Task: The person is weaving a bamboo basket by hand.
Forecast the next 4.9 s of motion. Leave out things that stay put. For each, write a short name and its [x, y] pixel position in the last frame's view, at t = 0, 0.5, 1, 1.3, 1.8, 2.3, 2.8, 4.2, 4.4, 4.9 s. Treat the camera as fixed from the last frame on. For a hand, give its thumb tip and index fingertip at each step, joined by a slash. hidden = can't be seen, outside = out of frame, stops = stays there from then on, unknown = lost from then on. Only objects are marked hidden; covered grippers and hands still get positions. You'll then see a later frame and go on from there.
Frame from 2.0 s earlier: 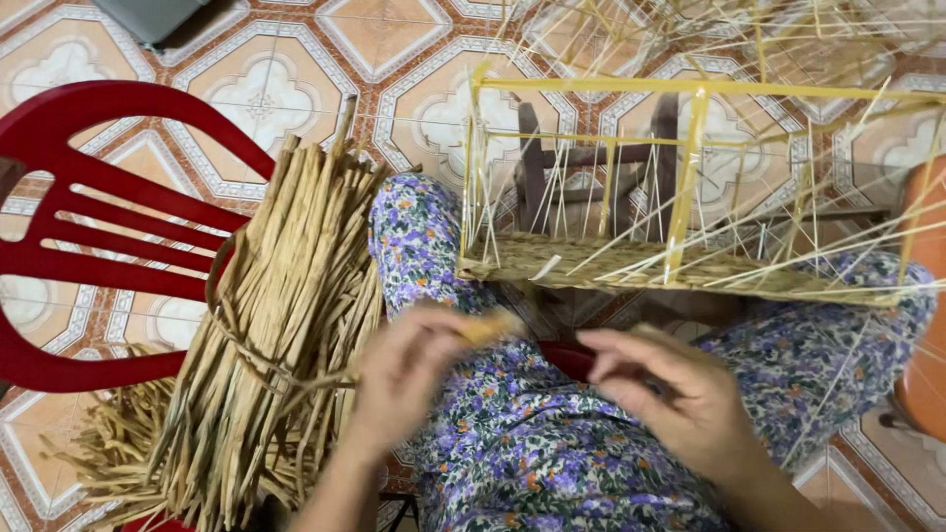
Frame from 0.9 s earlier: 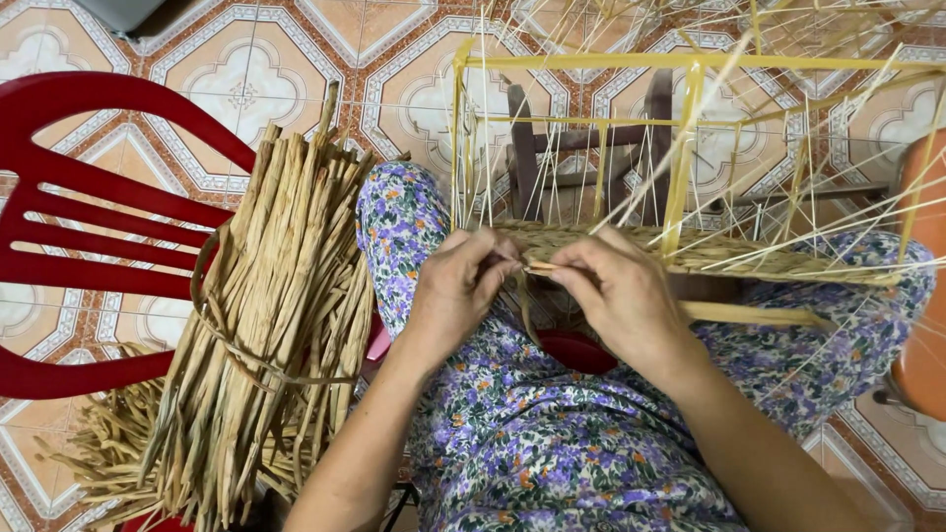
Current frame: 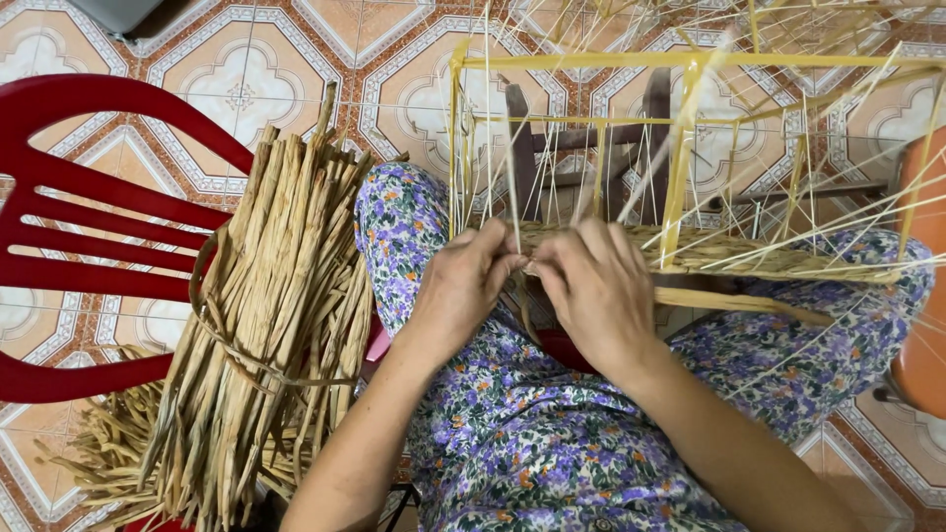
long dried tan weaving strand: [687, 299] [674, 299] [653, 329] [716, 335] [714, 336] [726, 339] [728, 342] [712, 211] [786, 196] [773, 205]
short dried tan weaving strand: [523, 310] [541, 313] [603, 241] [551, 165] [646, 272] [643, 292] [636, 282] [609, 309] stops
left hand: [519, 263]/[513, 251] [519, 246]/[513, 237] [534, 265]/[533, 260] [525, 243]/[527, 245] [545, 265]/[555, 250] [535, 237]/[538, 231] [550, 242]/[545, 237] [560, 251]/[558, 243] [558, 248]/[558, 240] [567, 245]/[564, 247]
right hand: [537, 274]/[553, 261] [542, 324]/[538, 326] [613, 272]/[581, 249] [593, 287]/[568, 265] [605, 265]/[602, 261] [612, 288]/[607, 276] [620, 294]/[605, 285] [660, 233]/[647, 234] [731, 233]/[701, 257] [612, 269]/[598, 239]

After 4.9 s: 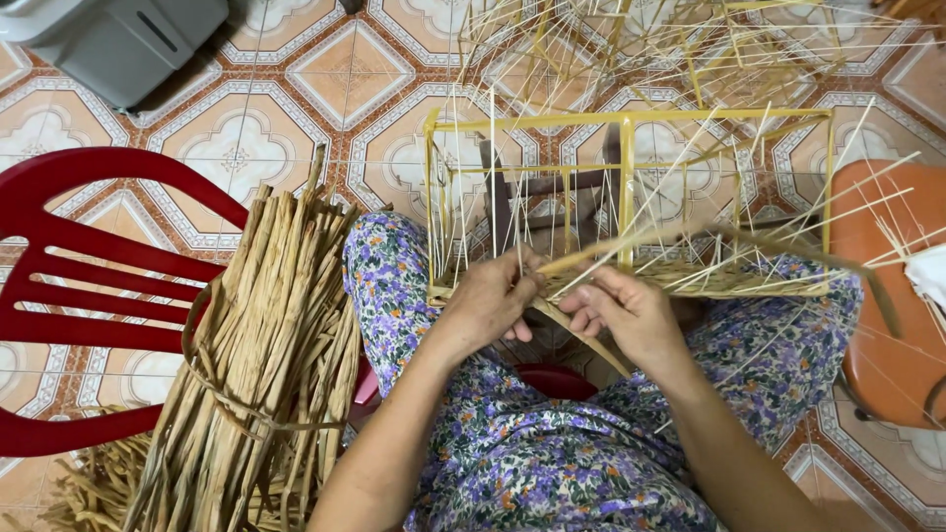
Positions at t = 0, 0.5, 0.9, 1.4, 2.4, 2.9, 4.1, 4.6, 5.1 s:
long dried tan weaving strand: [717, 229] [730, 259] [738, 316] [749, 335] [738, 341] [734, 342] [706, 341] stops
long dried tan weaving strand: hidden hidden hidden hidden hidden hidden [261, 267] [454, 300] [729, 364]
short dried tan weaving strand: [584, 337] [583, 335] [583, 335] [595, 320] [627, 270] [621, 304] [616, 292] stops
left hand: [538, 274]/[536, 276] [534, 304]/[546, 268] [558, 291]/[561, 285] [556, 294]/[569, 277] [572, 282]/[571, 282] [577, 261]/[584, 266] [272, 293]/[277, 296] [424, 324]/[438, 315] [540, 339]/[541, 316]
right hand: [584, 294]/[569, 267] [584, 283]/[580, 279] [593, 298]/[597, 295] [619, 348]/[607, 343] [611, 279]/[611, 270] [617, 304]/[623, 306] [690, 305]/[688, 287] [648, 363]/[645, 332] [869, 356]/[841, 350]

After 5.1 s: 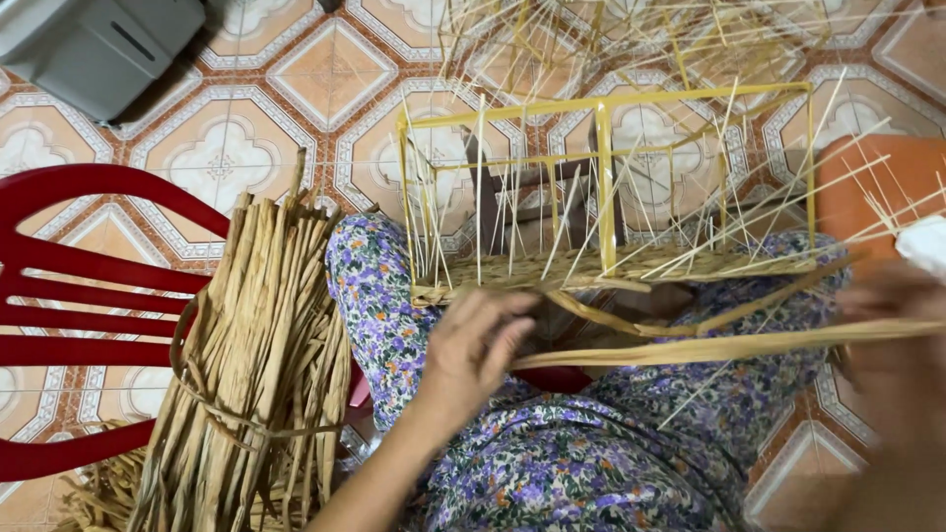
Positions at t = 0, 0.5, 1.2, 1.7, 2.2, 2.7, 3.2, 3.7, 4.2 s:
long dried tan weaving strand: [695, 328] [695, 328] [695, 328] [743, 313] [659, 319] [748, 286] [722, 258] [746, 254] [774, 272]
long dried tan weaving strand: [724, 347] [742, 344] [766, 340] [774, 324] [750, 315] [769, 301] [772, 284] [758, 271] [809, 291]
left hand: [533, 330]/[533, 308] [568, 292]/[566, 267] [571, 293]/[565, 289] [574, 287]/[565, 287] [569, 273]/[579, 259] [580, 275]/[579, 264] [585, 280]/[582, 272] [590, 258]/[584, 266] [607, 282]/[617, 262]
right hand: [866, 333]/[836, 328] [774, 390]/[746, 367] [608, 284]/[607, 272] [579, 283]/[592, 268] [653, 335]/[646, 328] [645, 301]/[625, 268] [624, 269]/[622, 218] [691, 266]/[657, 270] [683, 269]/[683, 249]

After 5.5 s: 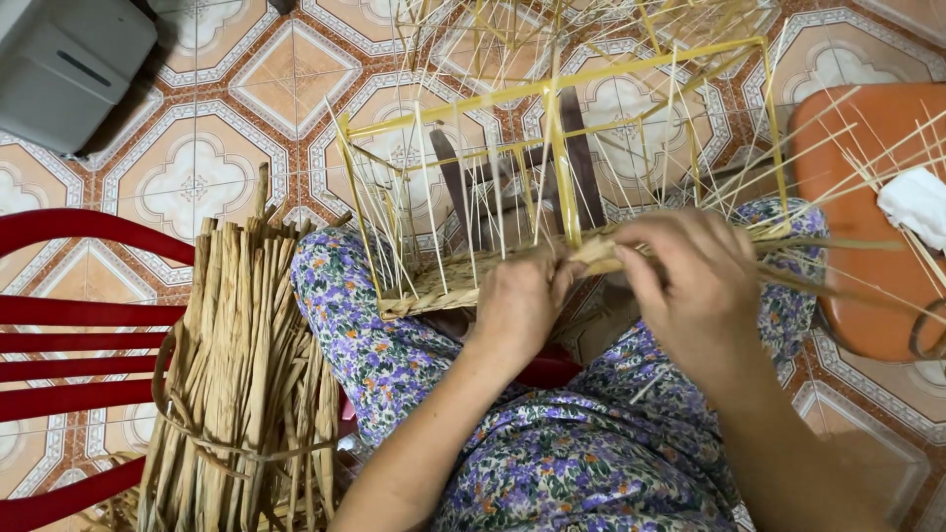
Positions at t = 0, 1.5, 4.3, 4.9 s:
long dried tan weaving strand: [769, 273] [530, 183] [597, 215] [581, 209]
long dried tan weaving strand: [776, 245] [761, 241] [745, 274] [742, 266]
left hand: [584, 263]/[575, 255] [574, 281]/[564, 240] unknown
right hand: [616, 247]/[626, 232] [622, 222]/[601, 199] [656, 252]/[647, 230] [632, 233]/[623, 224]

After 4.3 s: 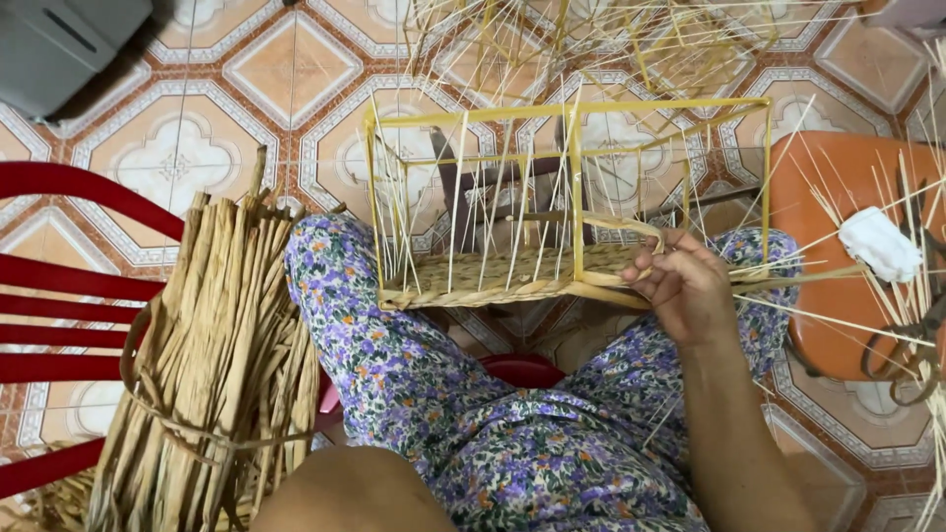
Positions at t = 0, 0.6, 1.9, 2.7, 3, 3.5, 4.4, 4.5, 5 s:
yellow-framed partly woven basket: [575, 211] [570, 208] [569, 198] [562, 199] [558, 208] [565, 204] [564, 206] [563, 204] [548, 206]
long dried tan weaving strand: [606, 222] [591, 216] [755, 280] [765, 273] [757, 304] [760, 293] [673, 323] [676, 318] [657, 386]
long dried tan weaving strand: [746, 285] [742, 279] [674, 305] [727, 320] [752, 275] [556, 361] [767, 328] [763, 318] [755, 300]
right hand: [662, 260]/[654, 239] [641, 240]/[632, 231] [848, 375]/[812, 362] [738, 347]/[734, 316] [668, 299]/[648, 266] [643, 278]/[621, 265] [687, 291]/[686, 288] [693, 297]/[691, 294] [732, 306]/[724, 304]

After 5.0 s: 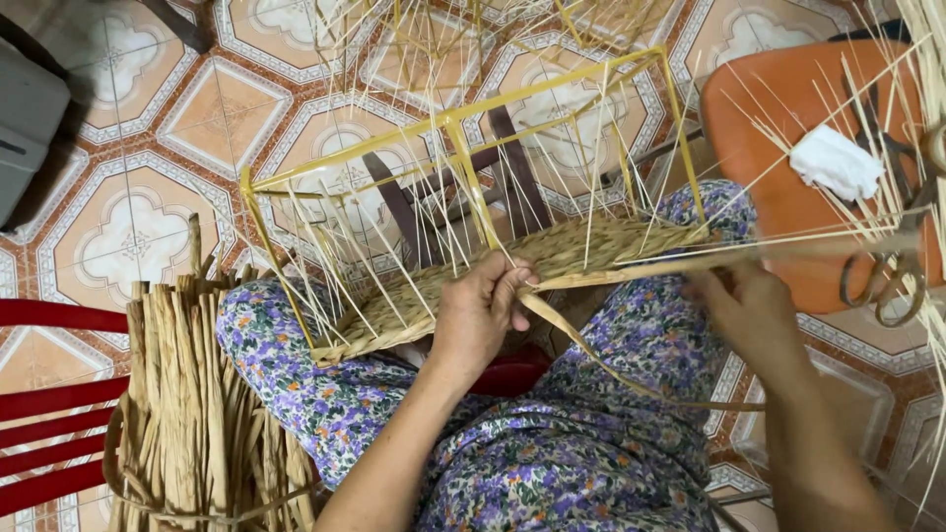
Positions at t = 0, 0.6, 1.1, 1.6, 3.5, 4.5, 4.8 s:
yellow-framed partly woven basket: [480, 214] [495, 222] [498, 216] [514, 205] [484, 204] stops
long dried tan weaving strand: [621, 377] [608, 379] [608, 367] [609, 348] [609, 348] [554, 310] [573, 322]
long dried tan weaving strand: [724, 259] [725, 273] [723, 259] [693, 266] [693, 266] [716, 271] [713, 272]
long dried tan weaving strand: hidden hidden hidden [196, 362] hidden [729, 313] [735, 302]
left hand: [527, 271]/[533, 277] [534, 280]/[537, 280] [529, 269]/[529, 259] [219, 361]/[230, 352] [544, 277]/[538, 270] [533, 275]/[527, 272] [540, 271]/[537, 258]
right hand: [684, 281]/[680, 278] [682, 278]/[708, 258] [685, 267]/[697, 248] [644, 328]/[633, 318] unknown

